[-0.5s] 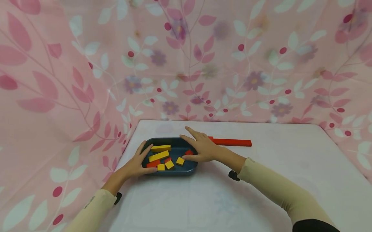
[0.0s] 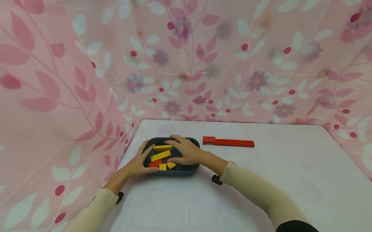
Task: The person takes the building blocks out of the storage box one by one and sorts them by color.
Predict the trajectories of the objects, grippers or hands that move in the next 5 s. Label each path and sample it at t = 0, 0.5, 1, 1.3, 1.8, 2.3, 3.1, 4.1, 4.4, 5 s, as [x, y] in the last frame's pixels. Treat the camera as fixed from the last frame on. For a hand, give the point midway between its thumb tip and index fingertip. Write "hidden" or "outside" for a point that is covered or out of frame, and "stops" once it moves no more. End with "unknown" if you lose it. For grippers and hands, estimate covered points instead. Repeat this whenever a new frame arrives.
red rectangular block: [155, 164] [155, 164] [155, 164] [155, 164] [154, 165] [153, 164] [152, 162] [157, 147] [157, 149] [161, 146]
right hand: [165, 152] [154, 161] [152, 165] [150, 167] [151, 167] [150, 166] [149, 162] [152, 148] [152, 149] [157, 146]

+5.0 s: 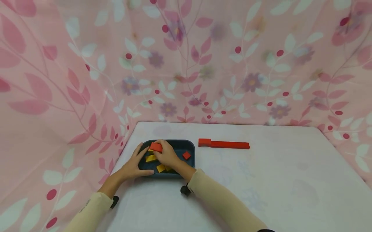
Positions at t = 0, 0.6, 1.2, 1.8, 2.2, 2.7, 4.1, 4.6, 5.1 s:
red rectangular block: [156, 148] [166, 151] [192, 147] [221, 146] [229, 146] [243, 142] [257, 143] stops
right hand: [152, 148] [160, 153] [185, 150] [215, 149] [224, 148] [238, 144] [254, 144] stops

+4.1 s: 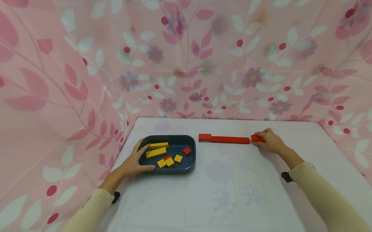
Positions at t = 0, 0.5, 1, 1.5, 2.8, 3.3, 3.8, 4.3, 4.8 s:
right hand: [254, 140] [254, 142] [253, 142] [254, 143] [256, 129] [245, 132] [238, 135] [220, 138] [205, 141]

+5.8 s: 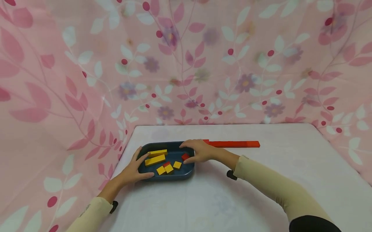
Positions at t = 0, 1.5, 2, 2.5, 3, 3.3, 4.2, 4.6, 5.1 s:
small red cube: [185, 157] [183, 158] [182, 156] [182, 152] [189, 148] [195, 148] [235, 142] [251, 140] [260, 141]
right hand: [180, 156] [180, 161] [176, 159] [177, 153] [183, 150] [191, 151] [233, 144] [250, 142] [258, 144]

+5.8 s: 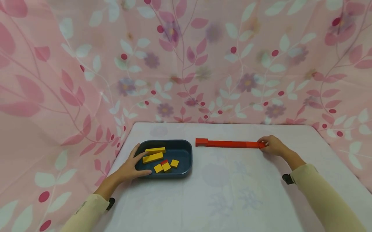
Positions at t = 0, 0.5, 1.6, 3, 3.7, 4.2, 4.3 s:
right hand: [259, 147] [260, 146] [239, 137] [195, 142] [176, 148] [164, 150] [161, 151]

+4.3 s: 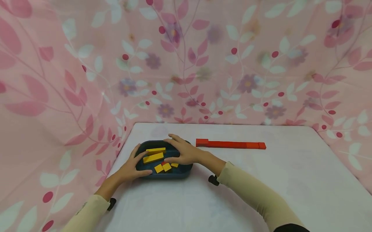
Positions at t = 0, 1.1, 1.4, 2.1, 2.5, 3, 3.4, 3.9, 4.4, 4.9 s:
small red cube: [164, 163] [164, 163] [164, 162] [164, 156] [164, 152] [165, 153] [164, 155] [168, 157] [183, 158] [214, 157]
right hand: [163, 151] [159, 166] [159, 165] [159, 158] [159, 152] [159, 155] [159, 157] [162, 160] [179, 162] [209, 159]

